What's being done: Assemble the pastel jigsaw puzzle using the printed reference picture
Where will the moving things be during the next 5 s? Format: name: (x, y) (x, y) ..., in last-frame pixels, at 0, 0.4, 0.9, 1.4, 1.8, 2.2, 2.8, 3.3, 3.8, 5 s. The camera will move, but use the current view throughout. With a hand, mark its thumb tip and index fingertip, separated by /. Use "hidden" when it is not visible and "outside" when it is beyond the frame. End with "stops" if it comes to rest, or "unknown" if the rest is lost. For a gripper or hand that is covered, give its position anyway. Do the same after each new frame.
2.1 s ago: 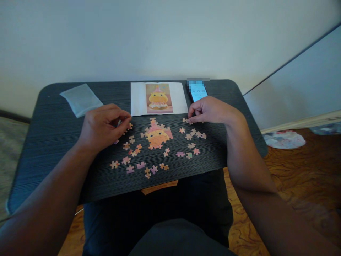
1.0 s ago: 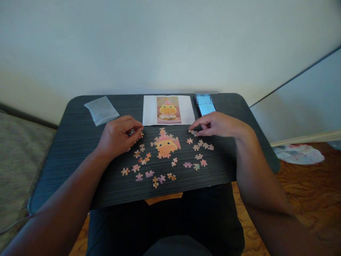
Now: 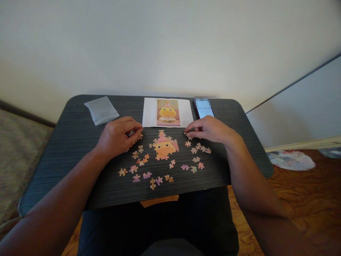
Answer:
joined pair of grey-beige puzzle pieces: (188, 134) (188, 135) (177, 133) (174, 133) (173, 133) stops
left hand: (142, 129)/(142, 134) (142, 130)/(142, 133) (142, 129)/(142, 134) (157, 145)/(160, 146) (161, 148)/(164, 146) stops
right hand: (189, 136)/(185, 133) (193, 138)/(186, 133) (181, 137)/(178, 130) (177, 136)/(174, 130) (176, 136)/(174, 130) (175, 136)/(173, 130) stops

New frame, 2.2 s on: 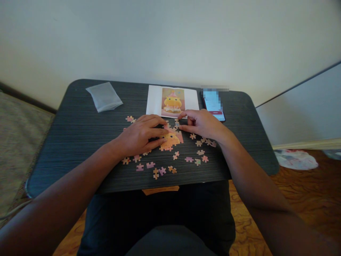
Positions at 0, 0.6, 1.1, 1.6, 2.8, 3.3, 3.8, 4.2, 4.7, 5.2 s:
joined pair of grey-beige puzzle pieces: (177, 124) (176, 124) (174, 124) (174, 124) (176, 124) (176, 124) (179, 124) (186, 126) stops
left hand: (165, 139)/(169, 136) (165, 139)/(169, 136) (165, 139)/(169, 137) (165, 139)/(169, 137) (165, 139)/(169, 136) (165, 139)/(169, 137) (164, 138)/(168, 137) (164, 138)/(168, 137) (163, 137)/(167, 136) (157, 128)/(162, 126)
right hand: (180, 127)/(177, 121) (178, 128)/(177, 121) (178, 128)/(175, 121) (176, 128)/(174, 121) (179, 127)/(175, 122) (179, 127)/(175, 121) (182, 126)/(179, 121) (190, 128)/(186, 123) (208, 127)/(208, 129) (225, 136)/(224, 137)

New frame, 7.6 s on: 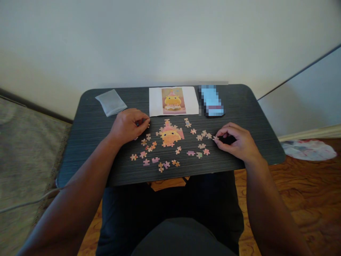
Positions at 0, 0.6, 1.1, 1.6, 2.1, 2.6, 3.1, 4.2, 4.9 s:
dusty pink puzzle piece: (215, 138) (218, 136) (201, 121) (190, 116) (189, 114) (188, 115) (188, 118) stops
right hand: (216, 140)/(218, 138) (217, 140)/(219, 136) (202, 127)/(202, 122) (192, 120)/(191, 117) (190, 119)/(189, 114) (190, 119)/(187, 114) (189, 122)/(187, 117) stops

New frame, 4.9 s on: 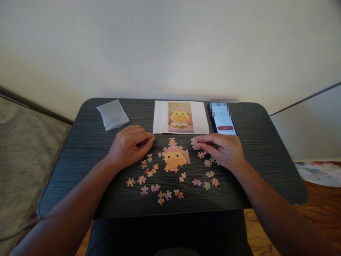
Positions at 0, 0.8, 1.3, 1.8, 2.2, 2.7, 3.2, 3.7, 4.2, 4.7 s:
dusty pink puzzle piece: (194, 142) (194, 144) (196, 167) stops
purple-pink puzzle piece: (197, 183) (197, 183) (197, 183) (197, 183) (197, 183) (197, 183) (196, 180) (196, 182) (192, 182) (181, 183)
left hand: (153, 138)/(154, 143) (139, 126)/(143, 127) (141, 127)/(144, 127) (142, 127)/(144, 125) (141, 126)/(143, 125) (142, 126)/(145, 124) (142, 128)/(146, 127) (143, 129)/(146, 128) (143, 129)/(147, 128) (145, 129)/(149, 130)
right hand: (197, 145)/(194, 141) (197, 149)/(195, 144) (198, 172)/(195, 167) (201, 174)/(200, 173) (207, 170)/(205, 167) (203, 188)/(201, 181) (198, 184)/(199, 178) (196, 183)/(199, 182) (193, 186)/(195, 184) (182, 186)/(181, 185)

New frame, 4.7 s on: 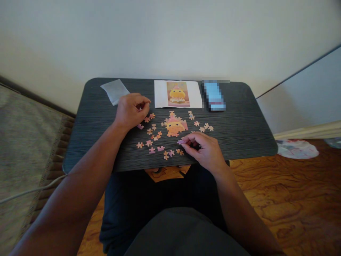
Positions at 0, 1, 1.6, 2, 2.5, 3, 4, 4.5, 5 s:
purple-pink puzzle piece: (181, 142) (187, 144) (182, 140) (180, 141) (193, 144) stops
right hand: (182, 145)/(182, 144) (187, 142)/(186, 141) (182, 144)/(181, 141) (180, 143)/(182, 140) (194, 145)/(195, 145) (194, 146)/(196, 148) unknown

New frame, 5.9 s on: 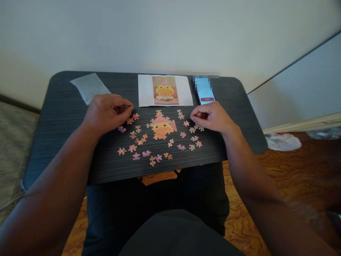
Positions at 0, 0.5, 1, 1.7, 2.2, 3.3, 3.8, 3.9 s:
left hand: (133, 110)/(133, 110) (133, 108)/(134, 110) (133, 110)/(133, 112) (134, 109)/(135, 112) (134, 112)/(135, 114) (131, 152)/(135, 148) (132, 152)/(134, 151) (131, 152)/(134, 151)
right hand: (193, 120)/(192, 121) (189, 127)/(187, 121) stops

